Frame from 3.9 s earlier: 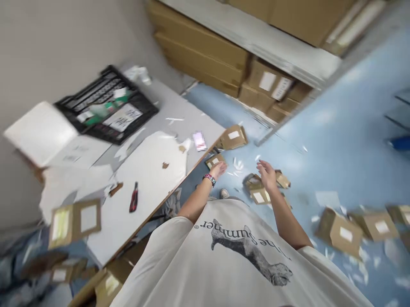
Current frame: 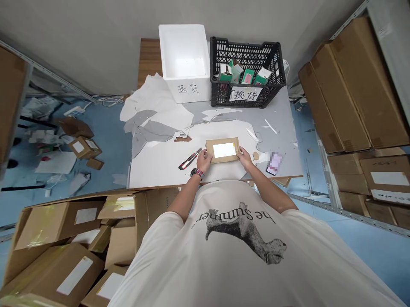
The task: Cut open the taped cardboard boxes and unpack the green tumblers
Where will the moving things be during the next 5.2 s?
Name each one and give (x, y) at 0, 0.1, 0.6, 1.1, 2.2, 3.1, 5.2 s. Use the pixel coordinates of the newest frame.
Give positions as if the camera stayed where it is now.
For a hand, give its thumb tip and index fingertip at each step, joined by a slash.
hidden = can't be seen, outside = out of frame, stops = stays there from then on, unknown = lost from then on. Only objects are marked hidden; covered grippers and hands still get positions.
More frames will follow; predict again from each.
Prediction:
small taped cardboard box: (223, 150) (223, 150) (223, 150) (225, 151) (233, 151) (224, 149) (218, 153)
red and black utility knife: (189, 159) (189, 159) (189, 159) (189, 159) (189, 159) (189, 159) (198, 148)
left hand: (212, 153)/(208, 149) (211, 155)/(208, 150) (212, 155)/(209, 149) (210, 152)/(209, 153) (231, 154)/(229, 147) (214, 156)/(210, 159) (199, 147)/(202, 149)
right hand: (236, 152)/(236, 145) (235, 154)/(236, 146) (236, 156)/(236, 147) (243, 148)/(240, 149) (251, 148)/(246, 151) (240, 149)/(240, 149) (221, 146)/(219, 134)

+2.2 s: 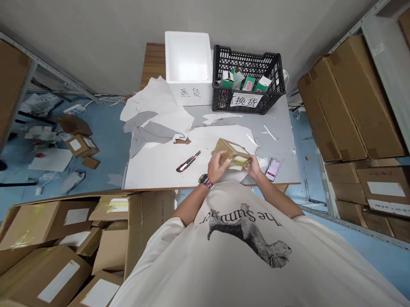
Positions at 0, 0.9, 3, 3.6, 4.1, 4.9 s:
small taped cardboard box: (233, 155) (223, 152) (217, 156) (211, 157) stops
red and black utility knife: (188, 162) (188, 162) (197, 150) (217, 149) (230, 153) (219, 154)
left hand: (230, 158)/(228, 151) (212, 160)/(209, 162) (198, 150)/(201, 152) (211, 153)/(211, 151) (207, 163)/(205, 150) (207, 161)/(205, 150)
right hand: (250, 152)/(245, 156) (239, 153)/(239, 154) (221, 150)/(219, 138) (219, 152)/(219, 148) (233, 157)/(229, 151) (221, 155)/(216, 153)

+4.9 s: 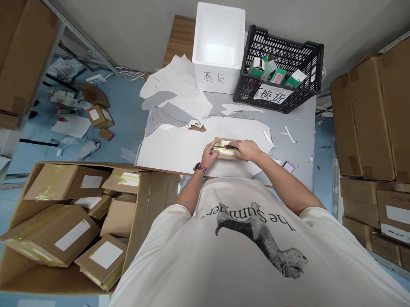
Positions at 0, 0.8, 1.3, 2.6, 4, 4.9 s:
red and black utility knife: (233, 148) (241, 150) (256, 150) (261, 158) (248, 140) (256, 165)
left hand: (219, 152)/(219, 141) (219, 152)/(219, 141) (217, 152)/(218, 141) (216, 151)/(218, 141) (239, 163)/(240, 154) (238, 163)/(240, 156)
right hand: (235, 149)/(229, 146) (246, 153)/(241, 150) (260, 153)/(254, 151) (268, 164)/(264, 159) (244, 149)/(247, 143) (256, 167)/(253, 167)

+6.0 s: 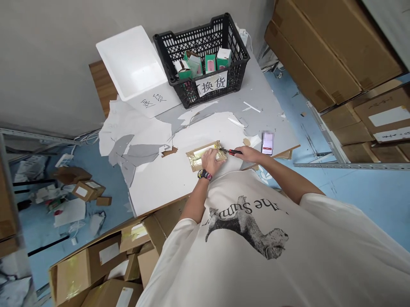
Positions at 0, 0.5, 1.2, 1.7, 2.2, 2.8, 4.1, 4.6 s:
small taped cardboard box: (205, 156) (205, 154) (205, 153) (213, 150) (223, 148) stops
red and black utility knife: (233, 153) (235, 154) (203, 172) (197, 168) (205, 165) (202, 166) (203, 155) (189, 164)
left hand: (224, 160)/(220, 153) (223, 158)/(219, 151) (198, 157)/(197, 155) (195, 161)/(197, 162) (206, 159)/(207, 161) (204, 166)/(204, 166) (204, 154)/(201, 148) (193, 167)/(190, 161)
right hand: (236, 156)/(236, 157) (236, 157)/(237, 159) (212, 159)/(205, 152) (212, 161)/(210, 152) (213, 162)/(214, 153) (216, 161)/(214, 155) (215, 152)/(210, 149) (216, 152)/(207, 147)

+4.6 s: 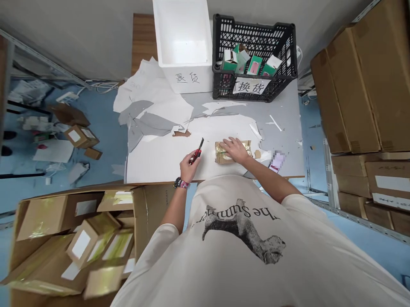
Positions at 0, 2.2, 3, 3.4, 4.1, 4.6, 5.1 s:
red and black utility knife: (197, 153) (257, 143) (252, 153) (251, 153) (252, 153) (256, 151) (255, 156)
left hand: (200, 158)/(198, 150) (234, 153)/(240, 142) (241, 148)/(241, 140) (240, 145)/(242, 139) (240, 147)/(242, 140) (239, 147)/(242, 141) (239, 152)/(244, 145)
right hand: (225, 152)/(218, 144) (255, 147)/(255, 139) (257, 159)/(254, 150) (255, 159)/(254, 149) (255, 159)/(255, 150) (262, 156)/(255, 148) (259, 161)/(256, 152)

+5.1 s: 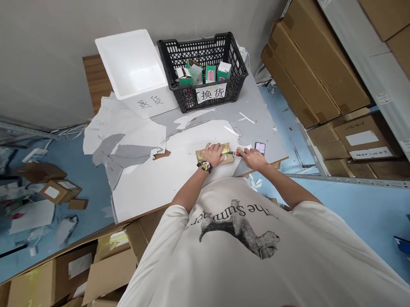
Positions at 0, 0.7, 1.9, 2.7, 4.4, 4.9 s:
left hand: (223, 155)/(225, 147) (223, 154)/(225, 148) (224, 152)/(225, 146) (224, 151)/(226, 147) (199, 158)/(194, 154) (196, 166)/(195, 161)
right hand: (243, 157)/(238, 150) (247, 154)/(244, 160) (237, 161)/(237, 155) (238, 153)/(236, 147) unknown

